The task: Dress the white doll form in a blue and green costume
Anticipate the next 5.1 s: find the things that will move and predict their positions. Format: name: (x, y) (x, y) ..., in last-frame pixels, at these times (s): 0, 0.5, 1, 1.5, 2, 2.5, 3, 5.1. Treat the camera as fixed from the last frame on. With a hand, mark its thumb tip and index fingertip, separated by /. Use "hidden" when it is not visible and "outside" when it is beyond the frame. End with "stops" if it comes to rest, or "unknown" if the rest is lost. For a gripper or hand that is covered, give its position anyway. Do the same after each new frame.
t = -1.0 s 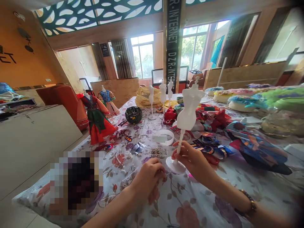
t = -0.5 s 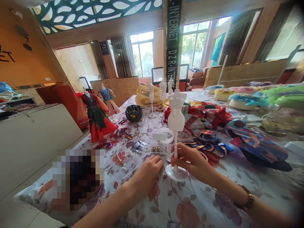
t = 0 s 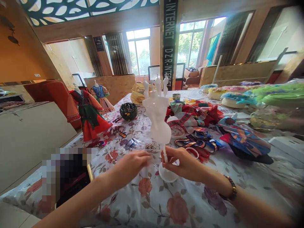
white doll form: (161, 131) (163, 129) (168, 140) (167, 142) (166, 140) (166, 141) (178, 131) (156, 133)
small clear bead box with green label: (151, 148) (151, 148) (151, 148) (151, 148) (152, 147) (153, 145) (154, 145) (134, 123)
left hand: (147, 163)/(155, 162) (151, 191)/(157, 171) (133, 157)/(140, 159) (149, 140)/(150, 134) (155, 152)/(154, 145) (150, 152)/(150, 154) (151, 151)/(154, 146) (162, 172)/(156, 163)
right hand: (164, 164)/(165, 165) (165, 163)/(165, 163) (160, 171)/(159, 175) (159, 170)/(160, 176) (159, 170)/(160, 175) (159, 170)/(161, 174) (161, 163)/(162, 167) (201, 137)/(201, 139)

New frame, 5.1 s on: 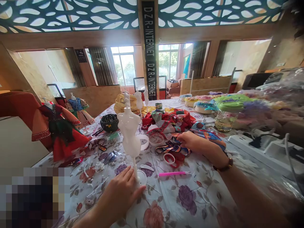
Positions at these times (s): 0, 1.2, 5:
white doll form: (132, 144) (110, 132) (110, 132)
dark trim with gold sequins: (171, 148) (167, 142) hidden
blue and orange patterned fabric: (211, 137) (211, 137) (203, 139)
left hand: (142, 185)/(137, 175) (154, 162)/(157, 165) unknown
right hand: (177, 144)/(177, 145) (176, 130)/(171, 132) (199, 129)/(202, 136)

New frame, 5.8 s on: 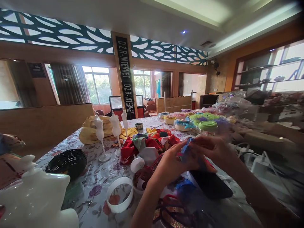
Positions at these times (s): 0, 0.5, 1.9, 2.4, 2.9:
blue and orange patterned fabric: (192, 158) (174, 171) outside outside outside
left hand: (196, 164)/(192, 144) (180, 149)/(171, 150) outside outside (141, 218)/(148, 211)
right hand: (190, 146)/(190, 146) (181, 154)/(180, 156) (188, 149)/(182, 155) unknown

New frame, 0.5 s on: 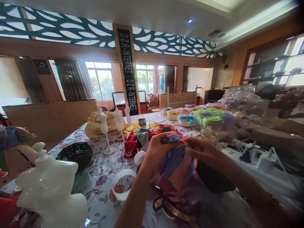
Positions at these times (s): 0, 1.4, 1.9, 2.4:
blue and orange patterned fabric: (176, 163) outside outside outside
left hand: (182, 143)/(174, 144) outside outside/(136, 225) (143, 205)/(150, 199)
right hand: (184, 148)/(183, 149) (190, 142)/(184, 148) unknown

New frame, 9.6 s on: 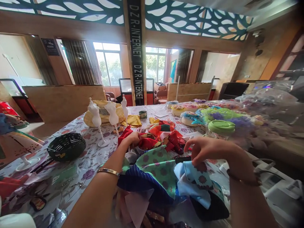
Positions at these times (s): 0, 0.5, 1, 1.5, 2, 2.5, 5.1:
salmon pink fabric with red trim: hidden (152, 124) (146, 128) (139, 132) (164, 119) (166, 131) (165, 166)
red fabric piece: (175, 139) (175, 139) (175, 139) (175, 139) hidden hidden (167, 128)
right hand: (195, 165)/(187, 155) (200, 161)/(189, 154) (199, 161)/(189, 152) (193, 160)/(188, 153) (169, 129)/(171, 115) (183, 123)/(182, 127) (162, 113)/(164, 111)

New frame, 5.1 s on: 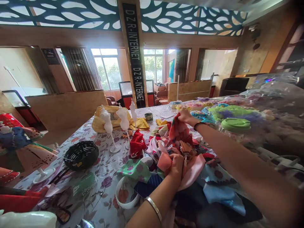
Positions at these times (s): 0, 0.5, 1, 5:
salmon pink fabric with red trim: (183, 168) (183, 172) (189, 171) (189, 162)
red fabric piece: (179, 129) (174, 129) (170, 130) hidden
left hand: (183, 152)/(180, 143) (177, 160)/(173, 155) (179, 183)/(179, 166) unknown

